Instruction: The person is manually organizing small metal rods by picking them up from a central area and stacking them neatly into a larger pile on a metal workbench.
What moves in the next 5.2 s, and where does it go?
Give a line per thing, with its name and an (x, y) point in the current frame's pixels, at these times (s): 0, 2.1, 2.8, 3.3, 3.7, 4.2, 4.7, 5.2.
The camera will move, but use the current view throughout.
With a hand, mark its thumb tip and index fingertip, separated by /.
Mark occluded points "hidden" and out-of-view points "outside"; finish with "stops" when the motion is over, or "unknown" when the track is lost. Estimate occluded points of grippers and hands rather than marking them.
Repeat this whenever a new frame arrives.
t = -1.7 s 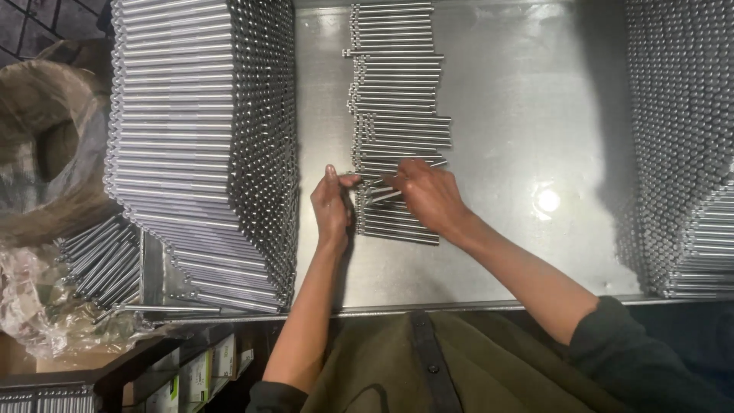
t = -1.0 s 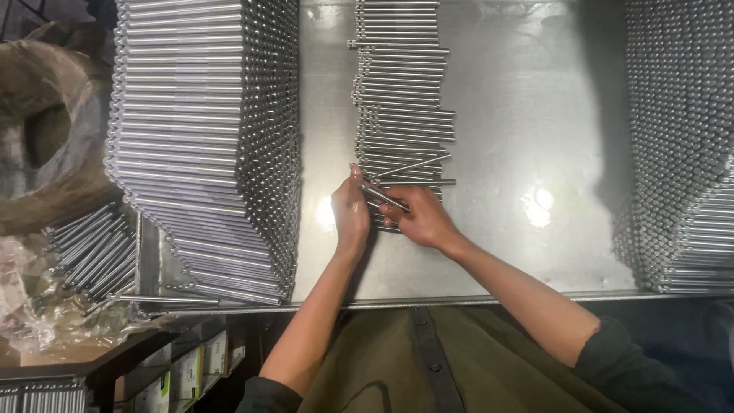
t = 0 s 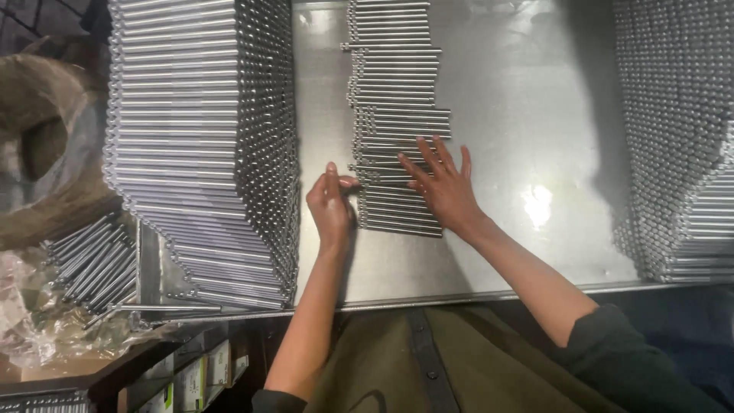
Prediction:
small metal ring gauge: (346, 193) (353, 208) (360, 208) (354, 213) (349, 216) (343, 220) (361, 203) hidden
bunch of steel rods: hidden hidden (478, 186) (406, 229) (396, 221) (441, 191) (444, 206) (405, 216)
left hand: (328, 159)/(350, 182) (341, 187)/(348, 197) (349, 183)/(369, 200) (363, 194)/(378, 217) (345, 194)/(364, 219) (327, 194)/(355, 211) (350, 180)/(367, 194) (343, 173)/(363, 196)
right hand: (409, 179)/(396, 155) (676, 145)/(675, 133) (463, 202)/(472, 200) (403, 252)/(407, 251) (395, 244)/(398, 248) (433, 200)/(427, 194) (451, 227)/(443, 211) (412, 238)/(416, 239)

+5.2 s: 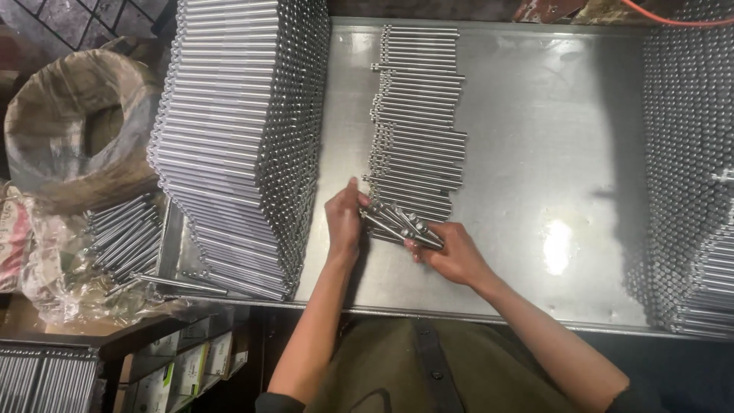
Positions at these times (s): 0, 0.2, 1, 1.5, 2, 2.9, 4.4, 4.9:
bunch of steel rods: (405, 226) (413, 207) (401, 216) (397, 224) (460, 213) (477, 211) (400, 230) (390, 241)
left hand: (354, 180)/(370, 204) (355, 172)/(369, 188) (364, 172)/(376, 197) (376, 178)/(387, 204) (377, 176)/(389, 198) (361, 189)/(382, 201) (344, 201)/(363, 217) (370, 198)/(384, 223)
right hand: (410, 247)/(413, 248) (438, 225)/(420, 198) (403, 238)/(401, 235) (416, 245)/(401, 227) (470, 217)/(455, 204) (470, 223)/(480, 207) (418, 231)/(414, 231) (409, 252)/(391, 237)

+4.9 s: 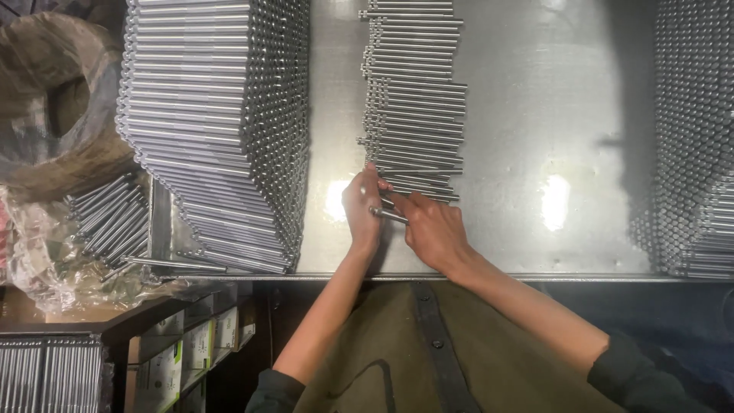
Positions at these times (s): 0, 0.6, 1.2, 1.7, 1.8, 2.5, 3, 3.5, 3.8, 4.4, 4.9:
small metal ring gauge: hidden (369, 182) (345, 175) (369, 179) (368, 181) (332, 203) (342, 191) (341, 193) (335, 196) (341, 201) (330, 205)
bunch of steel rods: (393, 206) (394, 195) (406, 185) hidden hidden hidden hidden hidden hidden hidden hidden
single steel rod: hidden hidden hidden hidden hidden hidden hidden outside (553, 118) stops
left hand: (369, 161)/(386, 187) (356, 148)/(380, 168) (324, 152)/(350, 169) (355, 153)/(375, 175) (353, 151)/(375, 173) (323, 179)/(337, 187) (335, 169)/(347, 177) (334, 172)/(346, 179) (326, 176)/(340, 182) (334, 180)/(344, 187) (320, 183)/(335, 191)
right hand: (413, 217)/(394, 202) (398, 213)/(392, 187) (406, 181)/(396, 162) (430, 162)/(421, 131) (463, 153)/(463, 120) outside outside outside (701, 153)/outside outside outside

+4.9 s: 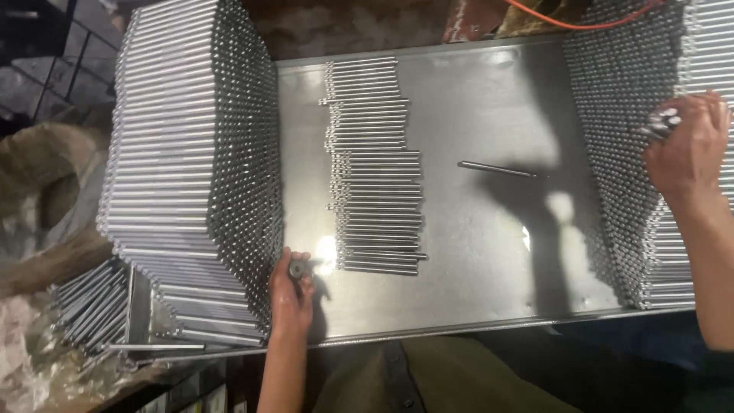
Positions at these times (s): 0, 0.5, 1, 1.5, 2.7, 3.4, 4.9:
small metal ring gauge: (298, 268) (319, 249) hidden hidden hidden hidden (312, 261)
bunch of steel rods: (665, 123) (494, 218) (382, 262) (367, 268) (366, 268) (366, 259) (454, 229)
left hand: (287, 249)/(302, 255) (310, 225)/(326, 239) (337, 218)/(350, 238) (323, 236)/(339, 257) (335, 230)/(347, 254) (332, 228)/(348, 250) (296, 239)/(320, 251)
right hand: (668, 136)/(666, 107) (474, 208)/(500, 183) (368, 281)/(380, 287) (377, 284)/(383, 287) (385, 281)/(371, 272) (390, 273)/(372, 255) (442, 225)/(435, 223)

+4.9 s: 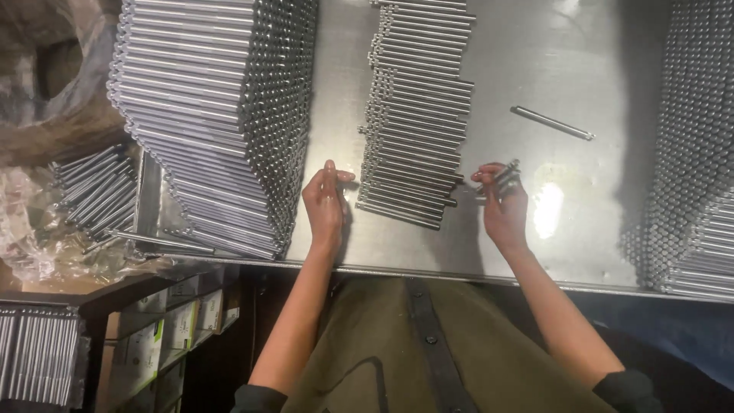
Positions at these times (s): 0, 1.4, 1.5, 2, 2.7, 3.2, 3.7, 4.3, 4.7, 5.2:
small metal ring gauge: (342, 187) (348, 181) (349, 181) (352, 182) (358, 183) (371, 158) (376, 174) (382, 191) (385, 201) (340, 188)
bunch of steel rods: (499, 181) (392, 205) (402, 190) (388, 203) (415, 204) hidden hidden hidden hidden hidden
single steel rod: (553, 123) (553, 123) (553, 123) (553, 123) (531, 129) (410, 168) (401, 166) hidden hidden hidden
left hand: (329, 159)/(351, 178) (365, 158)/(378, 186) (334, 152)/(353, 174) (367, 157)/(377, 188) (347, 152)/(365, 180) (361, 128)/(382, 146) (361, 127)/(367, 155) (401, 219)/(400, 206) (408, 207)/(393, 196) (365, 178)/(360, 186)
right hand: (486, 175)/(478, 171) (405, 216)/(395, 214) (423, 194)/(412, 189) (400, 208)/(388, 206) (530, 140)/(521, 130) (417, 183)/(406, 160) (399, 171)/(388, 169) (426, 93)/(420, 82) (642, 58)/(671, 27) outside

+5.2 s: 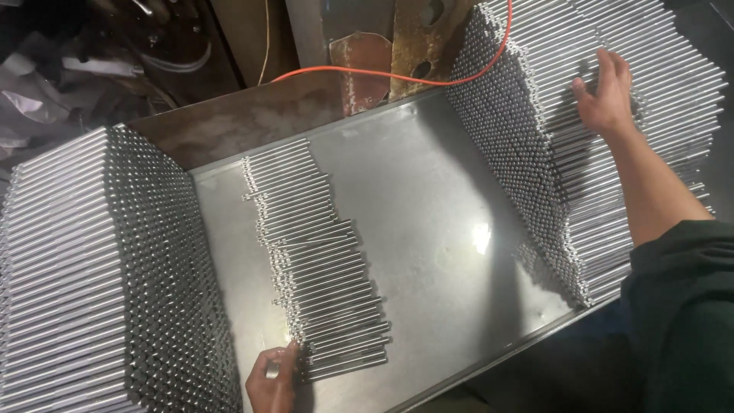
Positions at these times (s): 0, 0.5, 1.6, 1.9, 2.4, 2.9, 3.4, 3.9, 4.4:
small metal ring gauge: (273, 368) (264, 372) (278, 335) hidden hidden hidden hidden hidden hidden
bunch of steel rods: hidden (543, 96) (364, 262) (318, 310) (308, 300) (310, 309) (310, 312) (303, 303) (305, 295)
left hand: (293, 346)/(292, 355) (284, 348)/(285, 355) (257, 317)/(285, 318) (270, 288)/(288, 309) (255, 274)/(277, 289) (270, 286)/(287, 307) (270, 281)/(288, 298) (275, 285)/(291, 302) (263, 273)/(283, 291)
right hand: (577, 77)/(601, 50) (529, 91)/(561, 50) (372, 285)/(368, 272) (327, 331)/(340, 333) (342, 312)/(319, 293) (337, 324)/(322, 304) (320, 331)/(321, 325) (321, 321)/(314, 310) (317, 317)/(317, 306)

